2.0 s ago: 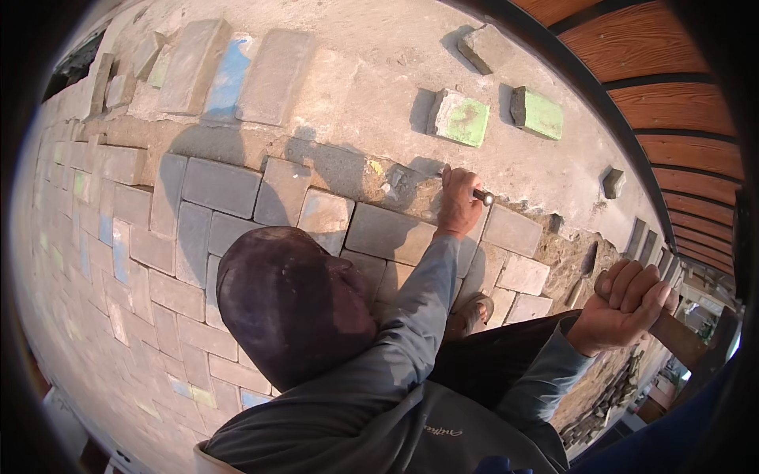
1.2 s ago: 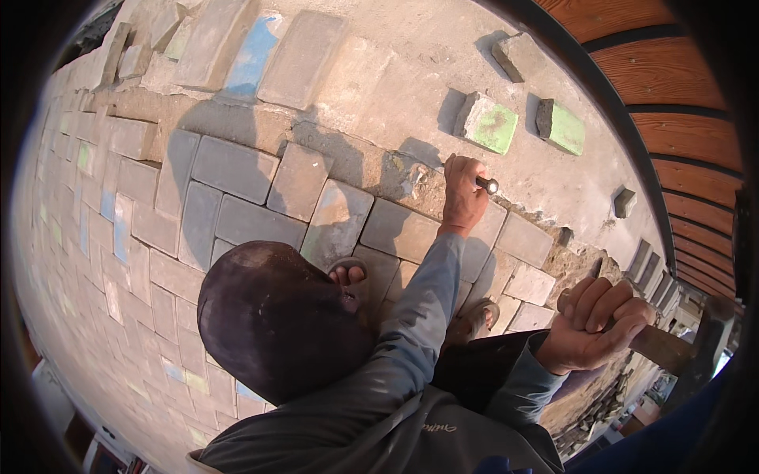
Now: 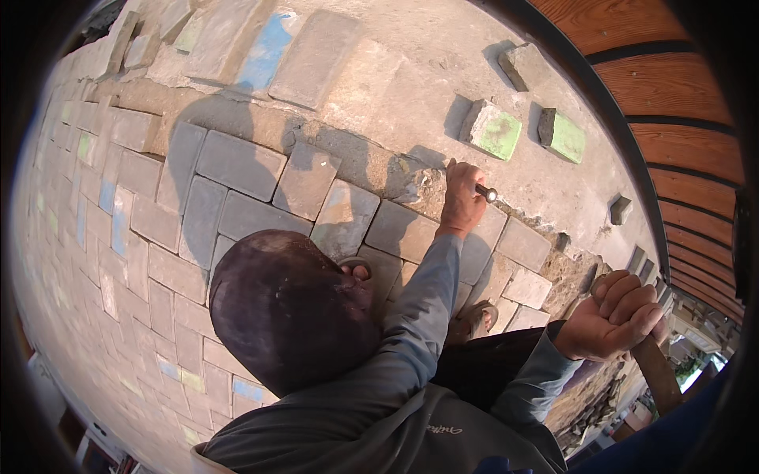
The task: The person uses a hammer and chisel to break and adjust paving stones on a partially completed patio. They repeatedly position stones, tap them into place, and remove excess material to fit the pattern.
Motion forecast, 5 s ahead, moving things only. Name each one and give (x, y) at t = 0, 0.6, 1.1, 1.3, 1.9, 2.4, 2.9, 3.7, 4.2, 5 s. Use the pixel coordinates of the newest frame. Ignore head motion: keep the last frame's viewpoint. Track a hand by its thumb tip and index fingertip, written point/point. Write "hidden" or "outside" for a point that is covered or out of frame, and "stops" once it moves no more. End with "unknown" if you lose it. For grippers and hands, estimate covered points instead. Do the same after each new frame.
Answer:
short sledgehammer with wooden handle: (659, 379) (590, 242) (530, 231) (547, 217) (568, 223) (484, 214) (560, 229) (548, 181) (514, 190) (660, 247)
steel chisel with orange grip: (478, 188) (482, 179) (467, 168) (464, 170) (462, 170) (448, 182) (459, 163) (451, 147) stops
left hand: (482, 184)/(480, 181) (479, 183)/(485, 174) (470, 167)/(470, 161) (466, 168)/(466, 163) (466, 167)/(465, 162) (454, 185)/(453, 178) (463, 165)/(464, 154) (451, 149)/(448, 138) stops
right hand: (660, 307)/(636, 314) (538, 248)/(539, 261) (495, 216)/(496, 232) (503, 252)/(509, 264) (517, 252)/(521, 263) (455, 243)/(461, 250) (511, 245)/(514, 257) (507, 225)/(508, 237) (476, 227)/(484, 236) (586, 236)/(583, 245)

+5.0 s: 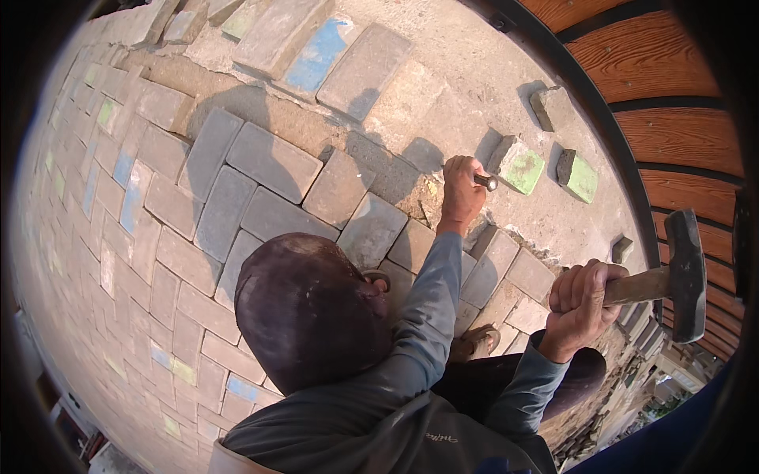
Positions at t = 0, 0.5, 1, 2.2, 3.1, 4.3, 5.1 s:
short sledgehammer with wooden handle: (658, 282) (551, 231) (523, 215) (517, 217) (563, 215) (656, 351) (524, 208)
steel chisel with orange grip: (478, 179) (475, 178) (474, 172) (476, 173) (461, 161) (454, 164) (455, 163)
left hand: (476, 177)/(477, 172) (477, 176)/(475, 172) (477, 172)/(476, 167) (477, 172)/(478, 168) (461, 161)/(462, 156) (456, 159)/(453, 156) (457, 156)/(454, 153)
right hand: (598, 270)/(594, 277) (509, 269)/(512, 279) (483, 250)/(493, 257) (479, 248)/(489, 255) (530, 215)/(523, 224) (616, 259)/(592, 267) (495, 238)/(500, 247)

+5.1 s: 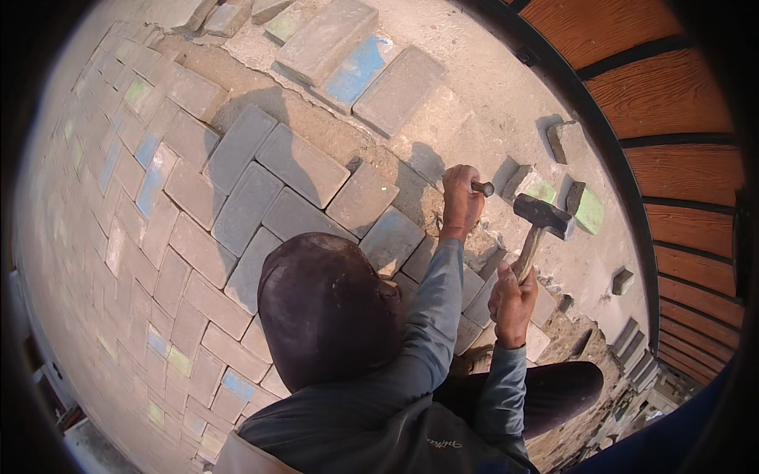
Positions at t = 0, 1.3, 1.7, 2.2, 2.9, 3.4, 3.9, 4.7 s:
short sledgehammer with wooden handle: (536, 232) (536, 233) (505, 200) (537, 215) (379, 171) (328, 195) (362, 192) (364, 192)
steel chisel with orange grip: (474, 186) (467, 187) (465, 190) (484, 184) (396, 161) (347, 188) (383, 190) (385, 187)
long broken concrete shard: hidden (426, 183) (426, 183) (426, 183) (438, 178) (463, 190) (511, 323) (511, 323)
small concrete fragment: hidden hidden hidden hidden hidden (450, 234) (450, 234) (481, 234)
left hand: (476, 180)/(475, 177) (469, 185)/(467, 182) (472, 186)/(471, 181) (500, 185)/(484, 180) (408, 155)/(391, 152) (332, 170)/(340, 180) (371, 168)/(374, 179) (374, 167)/(378, 179)
right hand: (508, 258)/(511, 267) (502, 266)/(509, 273) (493, 242)/(499, 247) (524, 244)/(523, 253) (435, 204)/(438, 189) (470, 217)/(478, 205) (518, 295)/(518, 283) (470, 247)/(479, 231)

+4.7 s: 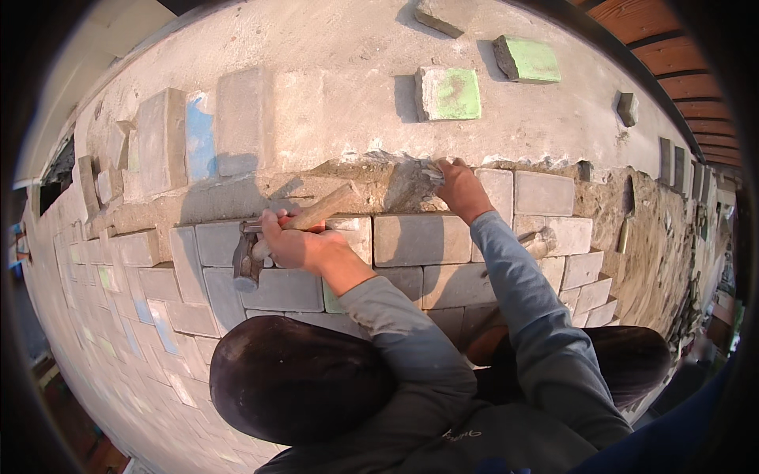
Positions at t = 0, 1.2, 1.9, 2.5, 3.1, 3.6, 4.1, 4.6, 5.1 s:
short sledgehammer with wooden handle: (273, 241) (307, 214) (295, 199) (408, 107) (355, 27) (638, 45) (443, 99) (418, 65) hidden
steel chisel with orange grip: (288, 220) (327, 192) (329, 202) (424, 88) (485, 20) (245, 159) (283, 146) (295, 138) (296, 144)
long broken concrete shard: (534, 244) (507, 267) (554, 267) hidden hidden hidden hidden hidden hidden
left hand: (263, 213)/(275, 219) (322, 183)/(326, 188) (293, 174)/(300, 183) (436, 96)/(427, 95) (477, 28)/(370, 83) (265, 174)/(255, 153) (298, 148)/(290, 134) (310, 145)/(302, 130) (308, 149)/(301, 139)
right hand: (437, 189)/(436, 166) (525, 258)/(523, 246) (562, 264)/(564, 257) (414, 118)/(421, 103) (434, 180)/(380, 125) (597, 112)/(576, 101) (463, 173)/(452, 162) (354, 155)/(367, 138) unknown

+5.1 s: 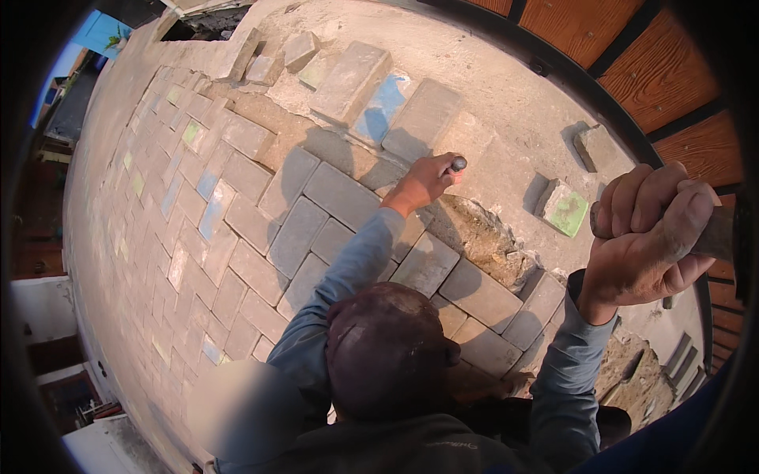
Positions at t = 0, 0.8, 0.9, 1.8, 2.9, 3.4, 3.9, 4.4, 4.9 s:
short sledgehammer with wooden handle: (717, 231) (492, 173) (483, 172) hidden (534, 164) (479, 296) (467, 308) stops
steel chisel with orange grip: (452, 168) (450, 168) (444, 172) (453, 168) (437, 168) (421, 171) (340, 231) stops
flat jagged concrete shard: hidden hidden hidden hidden hidden (445, 180) (445, 180) (435, 183) (590, 300)
left hand: (458, 178)/(456, 168) (456, 180)/(457, 166) (455, 180)/(455, 168) (453, 178)/(460, 163) (445, 178)/(441, 170) (427, 162)/(423, 157) (349, 231)/(342, 214) stops
right hand: (660, 193)/(641, 187) (498, 197)/(513, 194) (487, 218)/(499, 216) (679, 170)/(663, 170) (513, 225)/(518, 227) (486, 324)/(497, 322) (456, 224)/(454, 205) (449, 216)/(445, 194) (598, 331)/(599, 313)

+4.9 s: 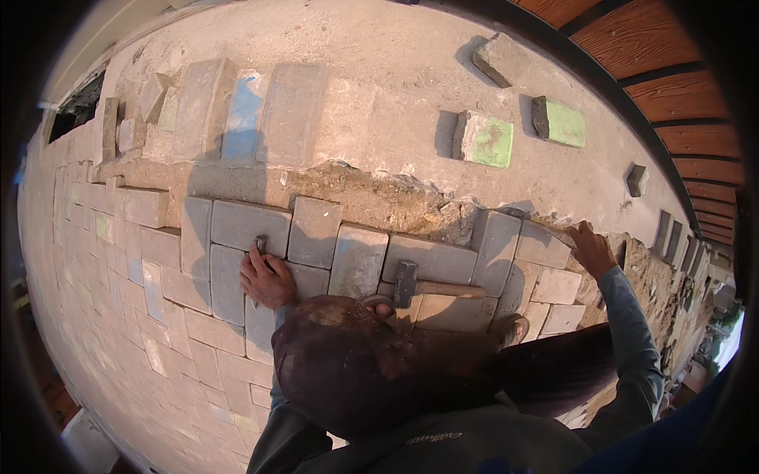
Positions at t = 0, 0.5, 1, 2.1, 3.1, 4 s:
flat jagged concrete shard: (550, 230) (623, 297) hidden hidden hidden hidden
left hand: (266, 255)/(253, 244) (299, 204)/(286, 189) (286, 220)/(272, 204) (269, 257)/(253, 245) stops
right hand: (571, 248)/(566, 230) (579, 297)/(575, 279) (685, 298)/(686, 297) (390, 208)/(377, 196) (435, 223)/(433, 203) (408, 204)/(402, 190)

